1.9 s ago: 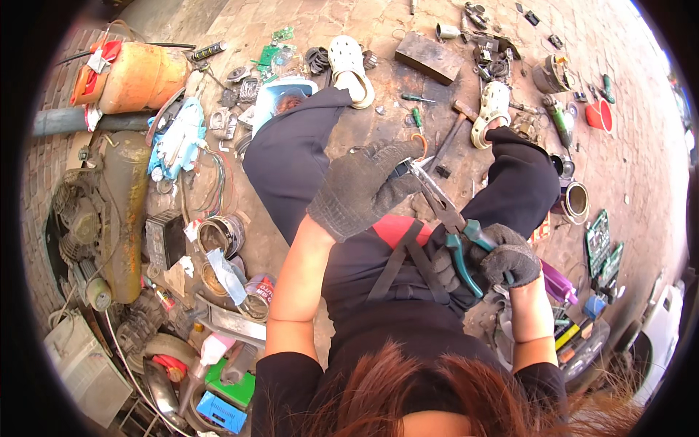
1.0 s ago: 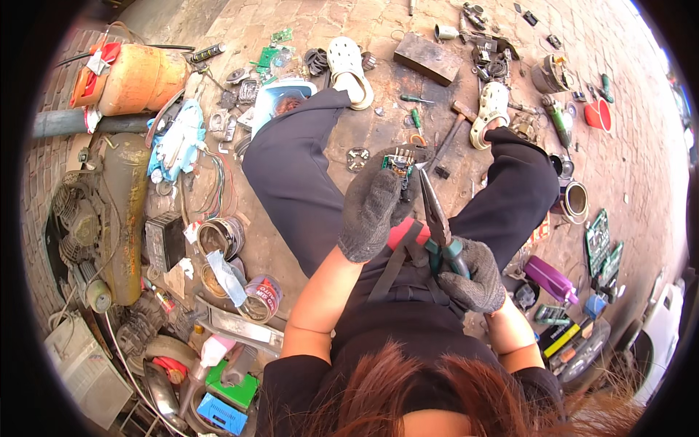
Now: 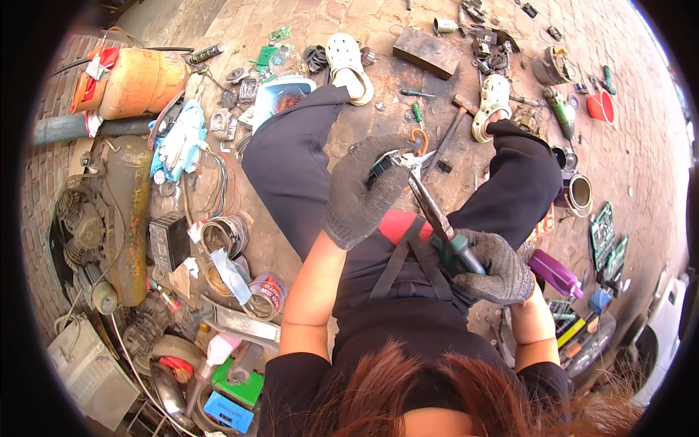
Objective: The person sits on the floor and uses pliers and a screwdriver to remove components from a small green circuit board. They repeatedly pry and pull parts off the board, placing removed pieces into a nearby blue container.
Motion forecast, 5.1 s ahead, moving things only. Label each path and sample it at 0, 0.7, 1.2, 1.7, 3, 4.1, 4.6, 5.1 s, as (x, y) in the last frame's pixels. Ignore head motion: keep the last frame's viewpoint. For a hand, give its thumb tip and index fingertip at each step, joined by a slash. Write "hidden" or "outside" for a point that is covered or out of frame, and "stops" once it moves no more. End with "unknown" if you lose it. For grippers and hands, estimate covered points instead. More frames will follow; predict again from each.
small green circuit board: (389, 165) (392, 174) (394, 173) (393, 174) (396, 164) (401, 166) (382, 147) hidden
long-nose pliers with teal handles: (442, 227) (444, 232) (445, 229) (445, 230) (435, 217) (439, 225) (450, 220) (431, 172)
left hand: (403, 173)/(403, 142) (413, 186)/(410, 152) (415, 183)/(410, 149) (416, 185)/(413, 151) (396, 165)/(406, 157) (383, 149)/(414, 153) (386, 159)/(399, 138) (405, 178)/(414, 161)
right hand: (455, 281)/(459, 272) (460, 287)/(466, 278) (463, 283)/(460, 275) (469, 287)/(442, 268) (444, 259)/(443, 253) (449, 280)/(455, 274) (454, 267)/(454, 264) (431, 172)/(436, 182)

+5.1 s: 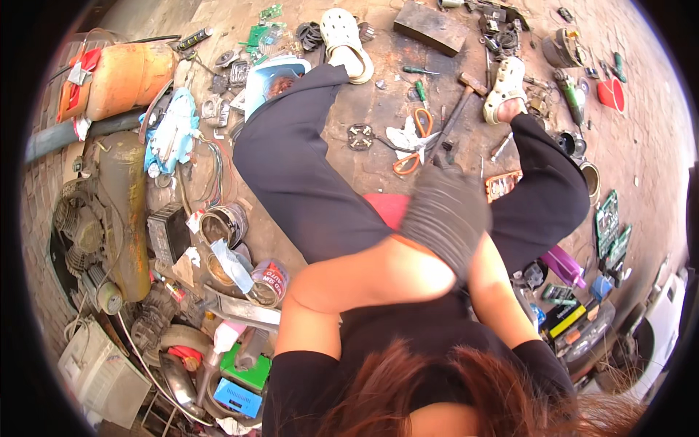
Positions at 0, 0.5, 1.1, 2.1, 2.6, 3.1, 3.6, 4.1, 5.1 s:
small green circuit board: hidden hidden hidden (434, 154) (441, 226) (429, 248) (423, 228) (431, 234) (414, 221)
long-nose pliers with teal handles: (432, 156) (413, 109) (454, 169) stops
green-handled screwdriver: (422, 93) (422, 93) (420, 82) (562, 186) (564, 264) (543, 269) (533, 258) (496, 238) (515, 202)
left hand: (405, 173)/(413, 153) (455, 149)/(459, 132) (473, 106)/(470, 99) (433, 147)/(452, 126) (460, 264)/(484, 202) (446, 290)/(476, 235) (421, 256)/(463, 223) (452, 267)/(475, 211) (408, 212)/(453, 195)
right hand: (430, 155)/(436, 164) (421, 132)/(435, 130) (414, 89)/(430, 86) (573, 194)/(576, 175) (583, 243)/(586, 223) (573, 253)/(567, 217) (551, 231)/(553, 211) (526, 203)/(511, 198) (548, 180)/(528, 181)

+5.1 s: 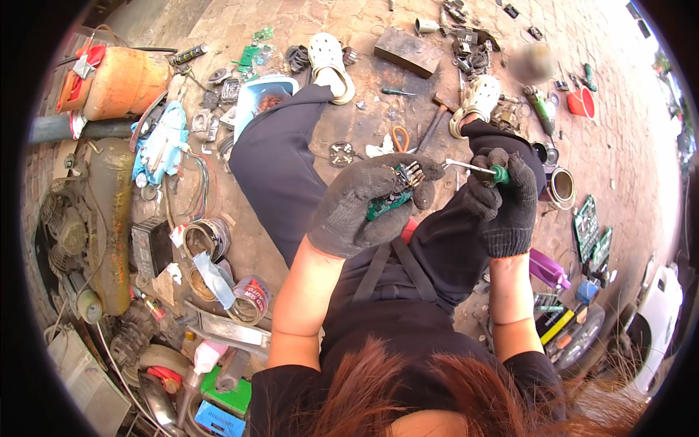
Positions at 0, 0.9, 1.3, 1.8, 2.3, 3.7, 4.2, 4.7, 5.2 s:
small green circuit board: (395, 190) (383, 150) (369, 189) (373, 182) (376, 155) (328, 112) (337, 111) (354, 116) (362, 111)
long-nose pliers with teal handles: (431, 168) (431, 168) (431, 168) (431, 168) (431, 168) (431, 168) (431, 168) (430, 163) (414, 120)
green-handled screwdriver: (485, 170) (446, 149) (428, 158) (421, 161) (426, 166) (381, 166) (381, 166) (381, 166) hidden
left hand: (390, 178)/(430, 169) (383, 156)/(406, 133) (372, 205)/(402, 169) (372, 199)/(406, 156) (371, 177)/(391, 128) (339, 115)/(339, 100) (343, 110)/(340, 107) (359, 115)/(359, 113) (367, 112)/(370, 106)
right hand: (516, 161)/(498, 163) (464, 152)/(458, 149) (445, 160)/(439, 158) (428, 163)/(427, 160) (411, 166)/(415, 157) (430, 139)/(427, 142) (382, 178)/(385, 183) (415, 183)/(431, 195) (415, 168)/(409, 165)

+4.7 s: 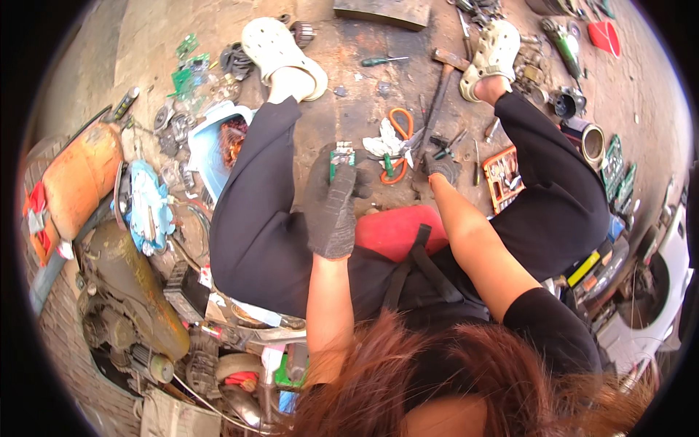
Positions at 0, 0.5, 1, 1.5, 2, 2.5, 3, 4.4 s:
small green circuit board: (341, 161) (351, 187) (369, 299) (389, 323) (389, 321) (393, 309) (371, 195) (370, 282)
long-nose pliers with teal handles: (447, 149) (435, 179) (438, 386) (453, 378) (459, 382) (460, 357) (455, 255) (452, 359)
left hand: (348, 164)/(346, 147) (360, 197)/(361, 167) (372, 314)/(383, 268) (408, 342)/(411, 296) (414, 341)/(416, 295) (407, 325)/(408, 296) (384, 194)/(398, 208) (395, 307)/(382, 254)
right hand: (429, 153)/(448, 159) (432, 179)/(424, 171) (460, 328)/(453, 308) (470, 322)/(473, 305) (474, 307)/(481, 277) (468, 285)/(476, 259) (467, 197)/(479, 179) (458, 290)/(446, 250)

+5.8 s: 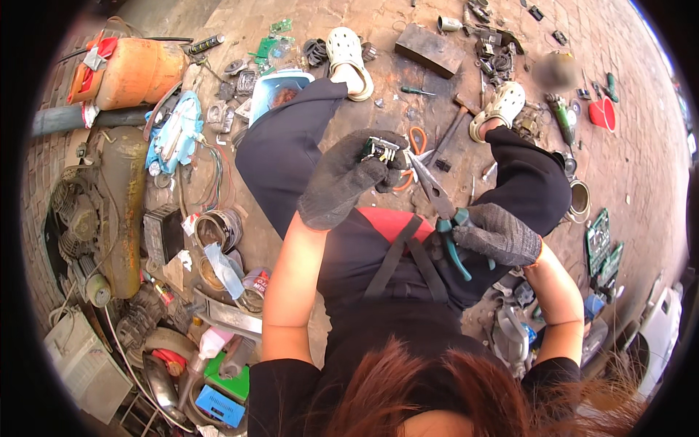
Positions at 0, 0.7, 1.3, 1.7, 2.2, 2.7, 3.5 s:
small green circuit board: (379, 151) (382, 163) (384, 163) (383, 164) (391, 161) (387, 158) hidden
long-nose pliers with teal handles: (443, 212) (441, 218) (441, 218) (442, 212) (442, 225) (442, 199) (419, 126)
left hand: (385, 164)/(397, 140) (390, 179)/(402, 156) (391, 179)/(400, 157) (391, 181)/(398, 160) (395, 175)/(412, 161) (396, 169)/(406, 165) (371, 101)/(378, 108)
right hand: (457, 239)/(446, 238) (455, 245)/(446, 237) (455, 246)/(447, 235) (456, 240)/(453, 232) (464, 272)/(430, 253) (444, 224)/(449, 211) (432, 138)/(440, 125)

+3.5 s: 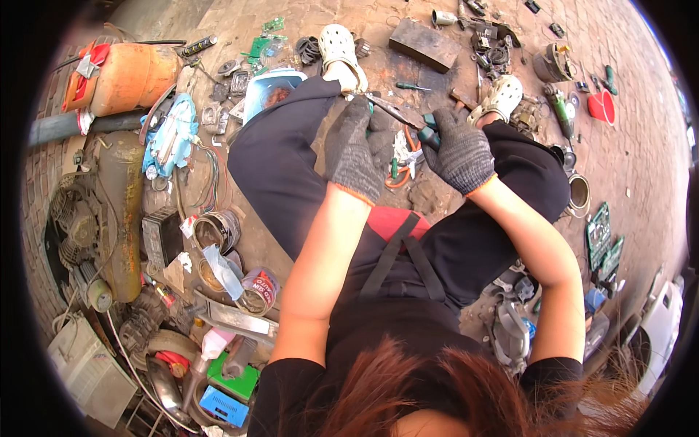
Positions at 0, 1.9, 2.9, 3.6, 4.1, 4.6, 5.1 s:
small green circuit board: hidden (388, 165) (398, 144) (425, 169) (433, 148) (427, 143) (415, 151)
long-nose pliers with teal handles: (412, 122) (442, 226) (446, 157) (453, 200) (458, 190) (463, 215) (465, 196)
left hand: (360, 99)/(367, 106) (397, 184)/(403, 160) (390, 128)/(402, 142) (400, 153)/(430, 156) (419, 144)/(435, 138) (404, 137)/(432, 136) (403, 130)/(426, 141)
right hand: (425, 135)/(433, 121) (450, 258)/(437, 258) (457, 171)/(461, 150) (434, 215)/(433, 197) (440, 217)/(435, 204) (451, 251)/(435, 239) (453, 227)/(441, 213)

